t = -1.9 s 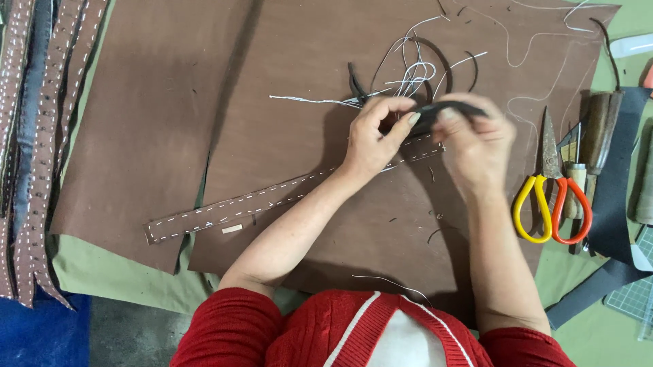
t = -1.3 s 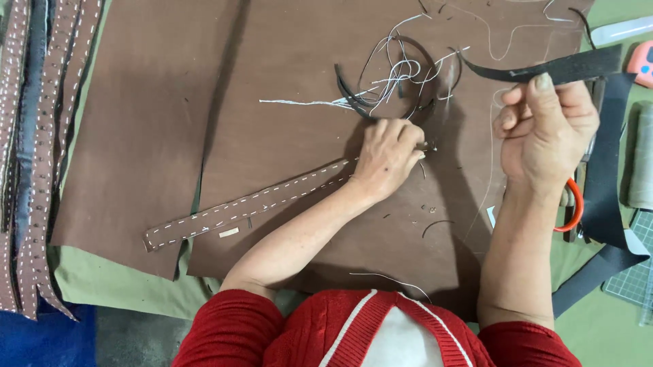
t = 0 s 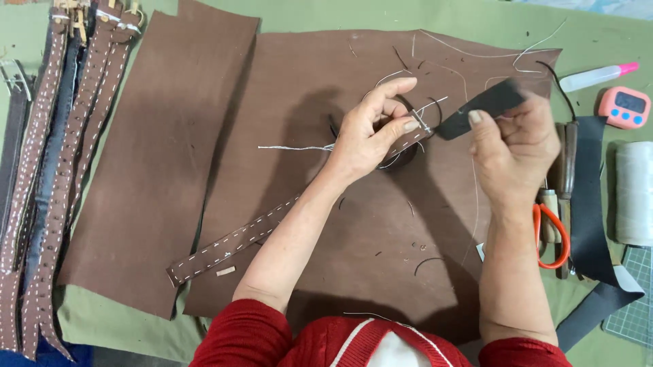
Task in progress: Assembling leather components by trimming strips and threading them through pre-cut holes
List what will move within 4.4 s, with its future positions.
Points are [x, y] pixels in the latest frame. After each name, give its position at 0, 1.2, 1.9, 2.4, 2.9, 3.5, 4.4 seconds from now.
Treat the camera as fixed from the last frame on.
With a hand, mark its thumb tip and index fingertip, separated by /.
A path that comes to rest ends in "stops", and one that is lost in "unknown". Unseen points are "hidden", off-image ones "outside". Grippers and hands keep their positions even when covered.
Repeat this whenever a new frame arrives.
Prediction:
brown leather strap with white stitching: [293, 208] [285, 222] [281, 225] [336, 196] [336, 196] [336, 196] [297, 211]
short brown leather strip with black backing: [480, 108] [428, 115] stops
left hand: [411, 122]/[411, 85] [406, 117]/[403, 78] [412, 126]/[405, 87] [403, 136]/[412, 73] [395, 135]/[403, 73] [405, 130]/[394, 73] [408, 120]/[407, 73]
right hand: [476, 109]/[499, 117] [419, 138]/[425, 109] [414, 137]/[423, 110] [423, 135]/[430, 111] [426, 136]/[427, 123] [419, 139]/[417, 128] [420, 132]/[425, 151]

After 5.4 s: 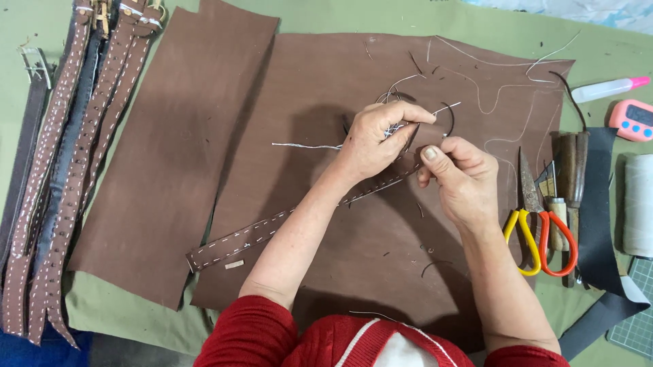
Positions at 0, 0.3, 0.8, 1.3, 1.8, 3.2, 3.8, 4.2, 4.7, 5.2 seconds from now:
brown leather strap with white stitching: [347, 195] [347, 195] [347, 195] [347, 195] [348, 195] [338, 188] [354, 183] [349, 186] [310, 205] [314, 204]
short brown leather strip with black backing: [428, 137] [428, 139] [434, 139] [439, 131] [443, 127] [459, 112] [448, 118] [451, 115] [447, 119] [442, 123]
left hand: [418, 127]/[434, 120] [420, 132]/[436, 122] [425, 130]/[445, 124] [424, 128]/[433, 126] [426, 131]/[435, 121] [401, 143]/[412, 130] [414, 117]/[417, 100] [408, 122]/[414, 106] [432, 134]/[429, 121] [428, 136]/[427, 128]
right hand: [428, 147]/[429, 157] [430, 149]/[432, 160] [433, 147]/[432, 158] [436, 139]/[435, 151] [440, 135]/[438, 145] [464, 122]/[462, 124] [451, 126]/[450, 125] [456, 129]/[455, 129] [447, 128]/[450, 128] [445, 125]/[446, 121]

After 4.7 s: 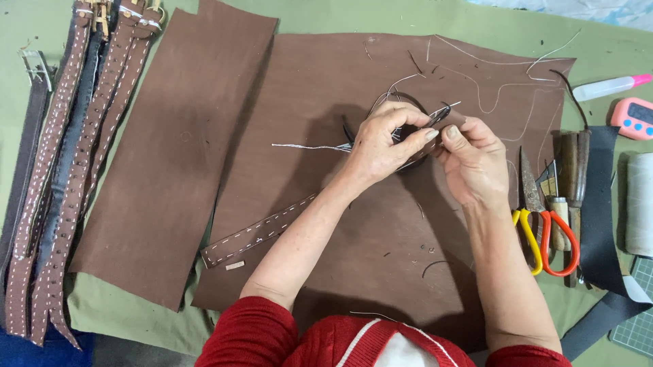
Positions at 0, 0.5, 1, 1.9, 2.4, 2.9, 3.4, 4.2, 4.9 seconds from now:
brown leather strap with white stitching: [310, 206] [314, 204] [309, 210] [309, 210] [308, 210] [308, 210] [318, 196] [318, 196] [312, 199]

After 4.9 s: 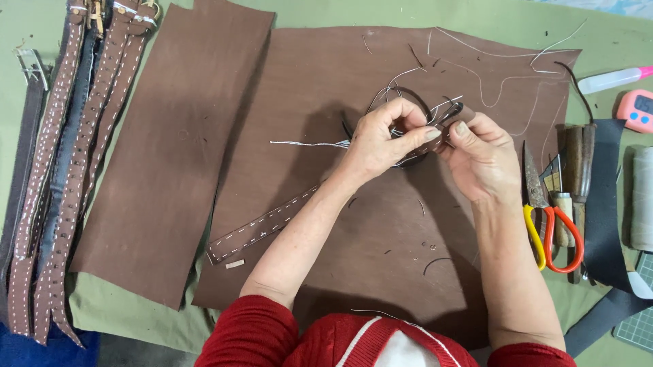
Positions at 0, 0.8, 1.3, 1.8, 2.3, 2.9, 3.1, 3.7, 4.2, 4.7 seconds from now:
short brown leather strip with black backing: [452, 112] [443, 116] [444, 118] [449, 116] [447, 116] [439, 119] [435, 117] [437, 105] [429, 105] [433, 118]
left hand: [434, 136]/[426, 124] [431, 133]/[429, 124] [431, 138]/[430, 127] [426, 145]/[415, 130] [429, 135]/[423, 125] [421, 127]/[433, 119] [424, 124]/[435, 116] [426, 129]/[440, 114] [427, 124]/[434, 117] [422, 117]/[424, 115]

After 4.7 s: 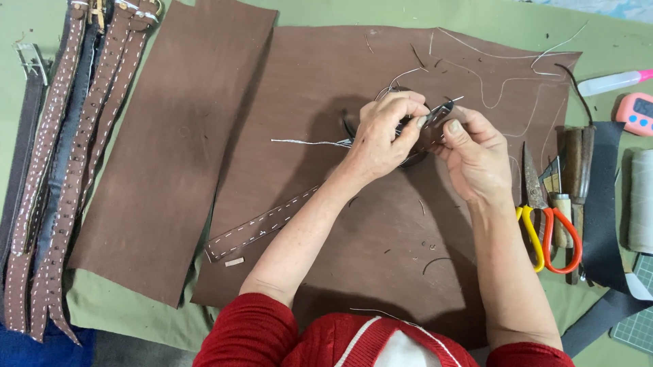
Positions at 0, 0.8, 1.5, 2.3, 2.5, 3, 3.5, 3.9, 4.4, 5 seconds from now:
brown leather strap with white stitching: [312, 195] [334, 185] stops
short brown leather strip with black backing: [435, 118] [425, 115] [445, 123] [450, 121] [451, 120] [451, 120] [447, 120] [447, 121] [443, 139] [443, 142]
left hand: [423, 117]/[425, 115] [416, 109]/[421, 108] [434, 122]/[438, 111] [435, 126]/[439, 116] [439, 129]/[443, 119] [434, 127]/[437, 118] [431, 128]/[435, 121] [431, 128]/[435, 120] [437, 128]/[443, 119] [437, 125]/[439, 117]
right hand: [448, 121]/[446, 113] [483, 121]/[489, 112] [448, 131]/[463, 116] [451, 131]/[461, 121] [451, 130]/[461, 120] [453, 129]/[461, 123] [448, 130]/[456, 122] [448, 133]/[458, 122] [455, 132]/[460, 127] [457, 138]/[460, 129]

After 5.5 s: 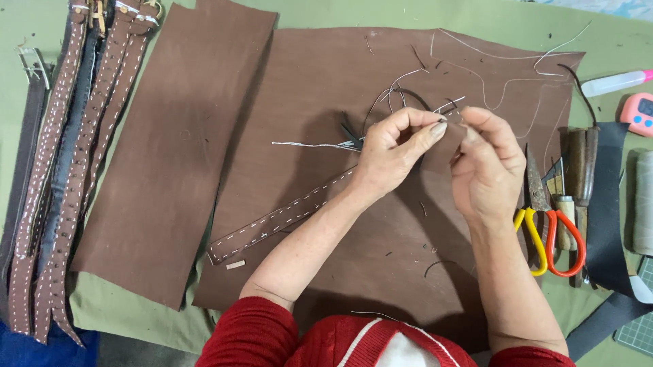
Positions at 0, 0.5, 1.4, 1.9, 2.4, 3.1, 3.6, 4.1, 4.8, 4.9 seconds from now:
short brown leather strip with black backing: [444, 141] [441, 142] [447, 128] [449, 130] [449, 129] [450, 128] [435, 150] [446, 174] [460, 191] [463, 195]
left hand: [444, 126]/[444, 115] [439, 125]/[441, 115] [448, 134]/[448, 118] [444, 136]/[448, 132] [453, 148]/[449, 154] [448, 136]/[451, 152] [433, 150]/[442, 159] [450, 190]/[454, 190] [475, 181]/[471, 167] [477, 176]/[474, 168]
right hand: [466, 133]/[469, 115] [465, 131]/[461, 118] [460, 128]/[466, 124] [463, 125]/[463, 121] [474, 119]/[472, 118] [476, 117]/[475, 121] [465, 127]/[463, 130] [482, 154]/[481, 154] [488, 170]/[484, 168] [502, 175]/[487, 172]

